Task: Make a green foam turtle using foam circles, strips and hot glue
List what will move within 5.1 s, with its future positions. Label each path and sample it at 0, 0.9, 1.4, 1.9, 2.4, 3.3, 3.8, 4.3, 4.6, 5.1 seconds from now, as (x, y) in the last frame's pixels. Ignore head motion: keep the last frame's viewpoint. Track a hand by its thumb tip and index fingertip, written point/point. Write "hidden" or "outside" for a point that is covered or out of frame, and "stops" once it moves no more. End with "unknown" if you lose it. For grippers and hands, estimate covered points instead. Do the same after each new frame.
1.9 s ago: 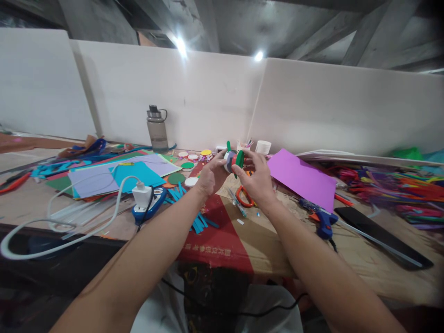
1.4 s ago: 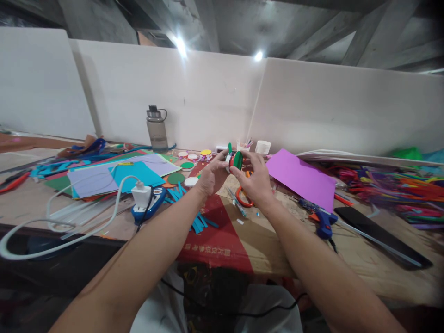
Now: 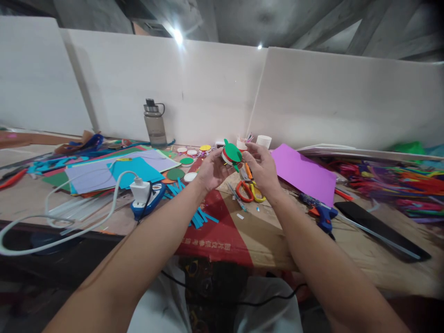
left hand: (225, 148)/(233, 149) (231, 152)/(237, 155) (231, 152)/(238, 153) (226, 152)/(236, 151) (227, 151)/(237, 153) (237, 157)/(236, 149) stops
right hand: (243, 152)/(244, 145) (235, 160)/(237, 152) (233, 161)/(237, 150) (245, 153)/(243, 150) (243, 159)/(240, 149) (242, 155)/(241, 147) (242, 155)/(241, 148) (244, 156)/(247, 154) stops

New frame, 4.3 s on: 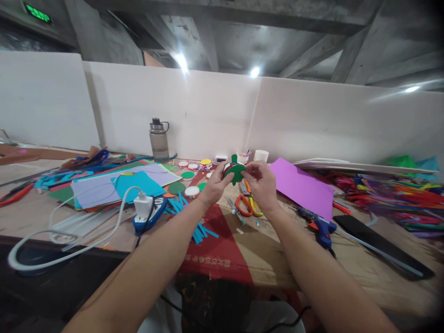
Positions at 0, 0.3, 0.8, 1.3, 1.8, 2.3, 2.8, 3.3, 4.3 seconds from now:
left hand: (237, 173)/(235, 165) (238, 174)/(237, 166) (238, 175)/(237, 166) (238, 175)/(238, 169) (237, 174)/(239, 169) (227, 169)/(230, 167) (233, 177)/(233, 176) (237, 173)/(233, 171) (232, 166)/(237, 166)
right hand: (243, 171)/(246, 170) (243, 172)/(246, 170) (244, 172)/(246, 170) (244, 173)/(245, 170) (242, 172)/(246, 168) (244, 166)/(243, 172) (235, 177)/(240, 178) (237, 177)/(239, 177) (240, 174)/(241, 172)

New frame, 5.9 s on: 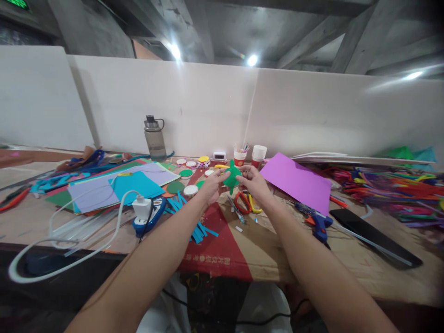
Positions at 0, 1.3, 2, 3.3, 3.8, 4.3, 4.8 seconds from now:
green foam turtle: (232, 177) (225, 175) (222, 165) (219, 176) (216, 176) (217, 179) (227, 185)
red and white pen: hidden hidden (270, 194) (270, 194) (267, 189) (262, 183) (257, 175)
left hand: (232, 171)/(230, 171) (230, 173)/(226, 172) (224, 162)/(221, 156) (224, 174)/(221, 165) (217, 169)/(218, 168) (220, 171)/(220, 169) (236, 177)/(230, 174)
right hand: (236, 176)/(239, 170) (235, 181)/(236, 169) (234, 190)/(232, 191) (230, 205)/(231, 204) (261, 181)/(265, 184) unknown

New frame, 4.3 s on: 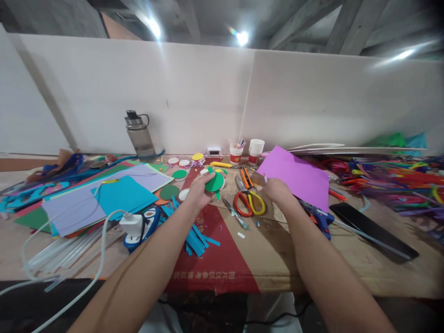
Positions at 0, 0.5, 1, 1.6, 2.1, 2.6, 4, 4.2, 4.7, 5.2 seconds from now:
green foam turtle: (214, 182) (226, 190) (228, 191) (227, 187) (225, 183) (226, 190) (228, 194) stops
red and white pen: (265, 188) (260, 182) (247, 189) (254, 187) (248, 188) (255, 192) (247, 192) stops
left hand: (217, 173)/(217, 171) (235, 181)/(229, 176) (237, 183)/(232, 179) (231, 176)/(228, 172) (227, 173)/(223, 169) (232, 178)/(228, 176) (237, 184)/(233, 178) (234, 183)/(233, 178) stops

